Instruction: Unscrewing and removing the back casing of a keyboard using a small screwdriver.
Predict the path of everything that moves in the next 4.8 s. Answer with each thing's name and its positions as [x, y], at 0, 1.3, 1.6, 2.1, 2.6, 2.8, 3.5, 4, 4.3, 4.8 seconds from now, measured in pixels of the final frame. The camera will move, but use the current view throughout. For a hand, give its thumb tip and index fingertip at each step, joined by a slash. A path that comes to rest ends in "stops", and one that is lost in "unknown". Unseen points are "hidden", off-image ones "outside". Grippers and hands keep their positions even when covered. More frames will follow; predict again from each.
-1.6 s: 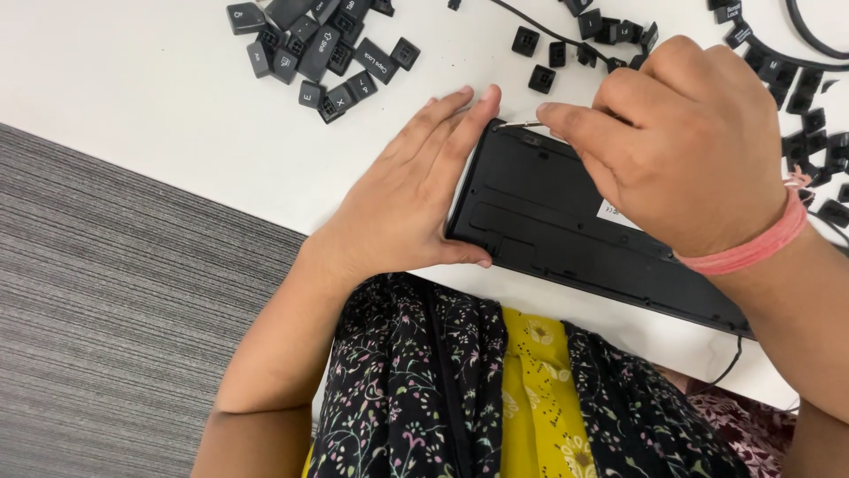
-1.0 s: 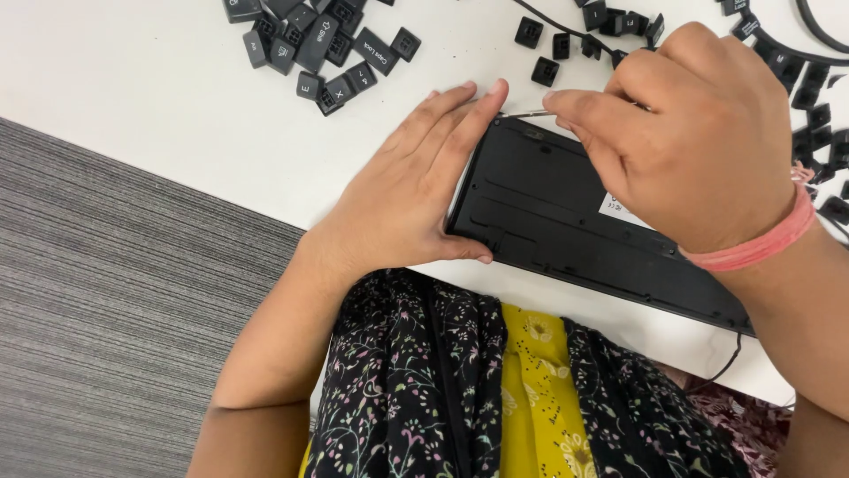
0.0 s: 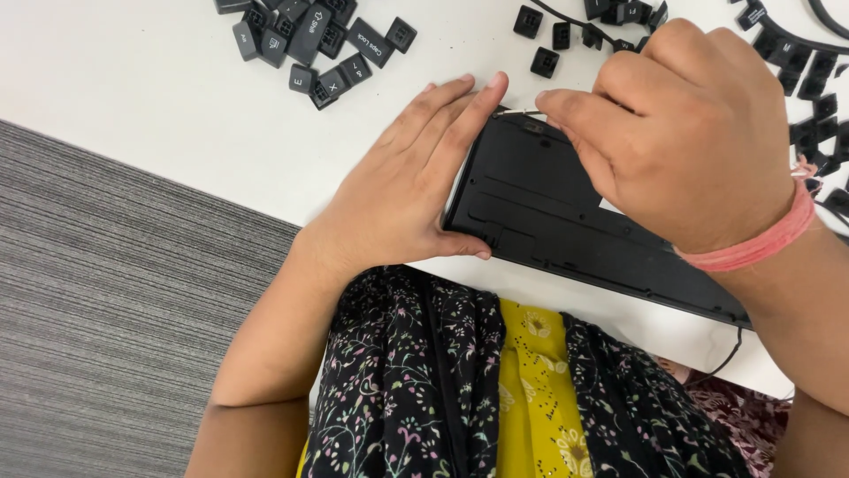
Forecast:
thin metal screwdriver: [568, 112] hidden hidden [495, 77] [501, 57] [467, 71] [513, 49] [487, 39] [498, 49] [492, 46]
left hand: [485, 260]/[498, 83] [478, 162]/[487, 89] [495, 93]/[493, 68] [501, 92]/[496, 73] [501, 97]/[493, 62] [498, 85]/[487, 60] [500, 81]/[500, 56] [485, 59]/[464, 18] [484, 68]/outside [474, 79]/outside
right hand: [564, 110]/[566, 106] [546, 87]/[576, 92] [538, 79]/[547, 78] [506, 68]/[485, 66] [500, 62]/[489, 59] [478, 66]/[482, 61] [502, 54]/[513, 51] [513, 39]/[507, 25] [513, 43]/[481, 30] [478, 56]/[493, 47]

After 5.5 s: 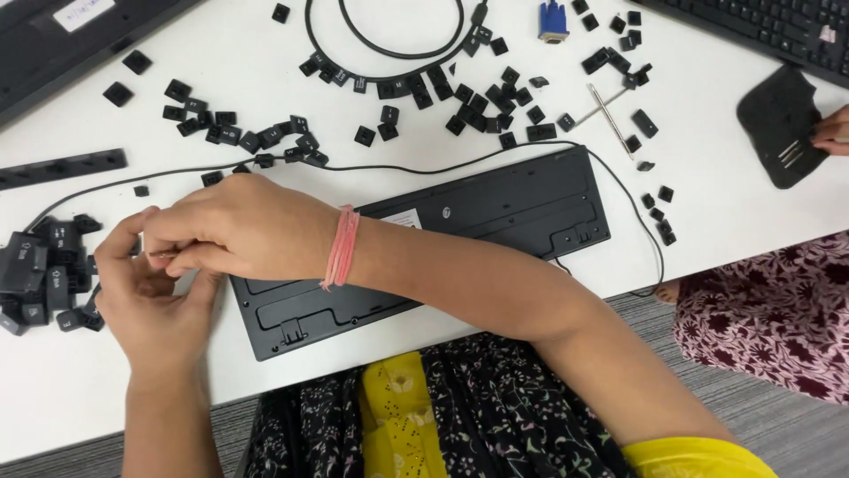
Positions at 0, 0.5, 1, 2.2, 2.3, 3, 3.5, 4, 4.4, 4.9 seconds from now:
thin metal screwdriver: [175, 255] [178, 251] [176, 241] [274, 179] [319, 178] [523, 258] [608, 275] [638, 263] [645, 256] [697, 245]
left hand: [219, 249]/[151, 219] [216, 254]/[134, 208] [211, 260]/[89, 210] [244, 246]/[165, 188] [243, 243]/[170, 186] [232, 256]/[220, 221] [201, 213]/[213, 193] unknown
right hand: [166, 274]/[158, 265] [173, 267]/[155, 254] [154, 253]/[169, 237] [252, 176]/[267, 171] [298, 180]/[316, 174] [522, 243]/[537, 247] [616, 269]/[623, 263] [649, 257]/[631, 255] [670, 242]/[643, 245] [660, 235]/[658, 220]

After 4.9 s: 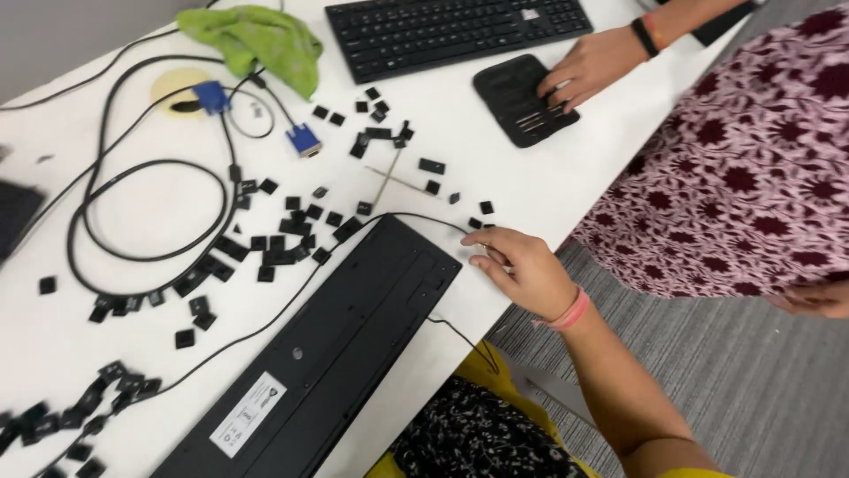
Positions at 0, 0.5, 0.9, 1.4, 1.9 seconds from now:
black keyboard without keycaps: [295, 388] [283, 396] [285, 416] outside outside
thin metal screwdriver: [494, 255] [490, 251] [486, 247] [482, 243] [424, 207]
left hand: [152, 462]/[140, 430] outside outside outside outside
right hand: [465, 261]/[459, 249] [451, 274]/[435, 249] [467, 275]/[451, 261] [468, 248]/[457, 237] [416, 224]/[408, 210]

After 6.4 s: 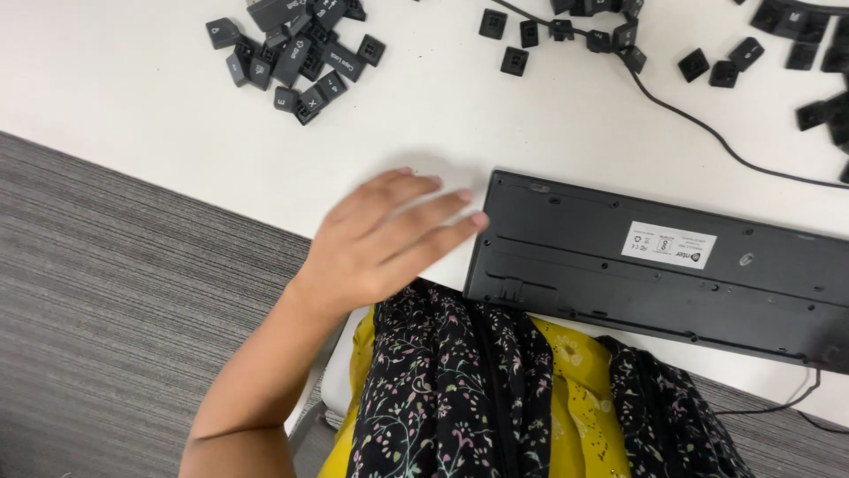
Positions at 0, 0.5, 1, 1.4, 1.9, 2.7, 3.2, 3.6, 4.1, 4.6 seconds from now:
thin metal screwdriver: hidden hidden [712, 243] [662, 248] [658, 233] [641, 227] [629, 228] [630, 226] [610, 236] [596, 240]
left hand: [448, 233]/[463, 219] [431, 223]/[427, 206] [489, 200]/[490, 188] [485, 200]/[488, 189] [481, 202]/[490, 193] [484, 205]/[491, 195] [488, 198]/[485, 188] [483, 205]/[488, 192] [488, 210]/[489, 194] [483, 216]/[494, 187]

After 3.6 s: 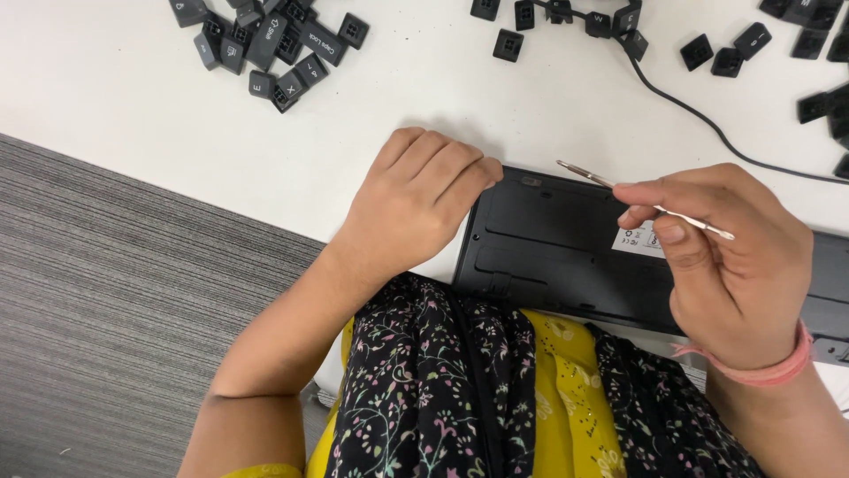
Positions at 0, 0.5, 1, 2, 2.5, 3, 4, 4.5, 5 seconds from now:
thin metal screwdriver: [645, 199] [621, 211] [606, 215] [592, 203] [585, 209] [587, 206] [577, 200] [560, 204] [547, 183]
left hand: [484, 179]/[490, 165] [490, 185]/[491, 167] [484, 191]/[496, 159] [472, 199]/[484, 170] [488, 204]/[486, 160] [492, 206]/[488, 160] [492, 203]/[489, 160] [492, 202]/[489, 160] [512, 186]/[515, 161]
right hand: [655, 208]/[633, 190] [639, 207]/[613, 200] [622, 224]/[597, 210] [614, 216]/[590, 201] [608, 221]/[590, 198] [605, 216]/[592, 197] [592, 207]/[578, 191] [552, 205]/[552, 188] [525, 180]/[544, 160]

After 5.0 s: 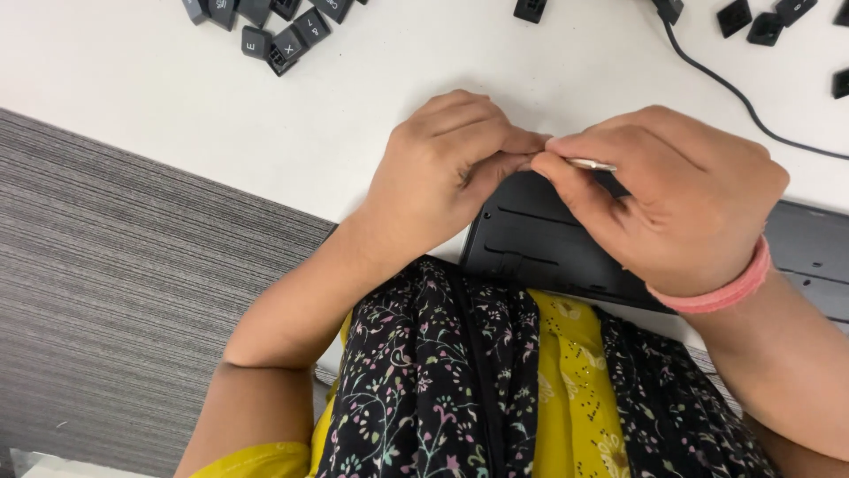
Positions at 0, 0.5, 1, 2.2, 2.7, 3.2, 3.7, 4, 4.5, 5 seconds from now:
thin metal screwdriver: [568, 161] [524, 132] [517, 138] [542, 145] [531, 137] [525, 124] [542, 125] [535, 143] [523, 122] [540, 136]
left hand: [527, 163]/[532, 137] [518, 141]/[533, 111] [516, 146]/[539, 84] [525, 153]/[519, 14] [525, 148]/[536, 21] [524, 140]/[524, 19] [526, 143]/[517, 22] [518, 143]/[518, 30] [514, 143]/[524, 22] [505, 136]/[527, 41]
right hand: [543, 157]/[566, 135] [526, 146]/[542, 120] [531, 138]/[520, 117] [528, 148]/[545, 129] [521, 150]/[532, 133] [518, 131]/[531, 113] [531, 127]/[549, 114] [540, 136]/[542, 120] [516, 121]/[536, 112] [531, 141]/[521, 125]

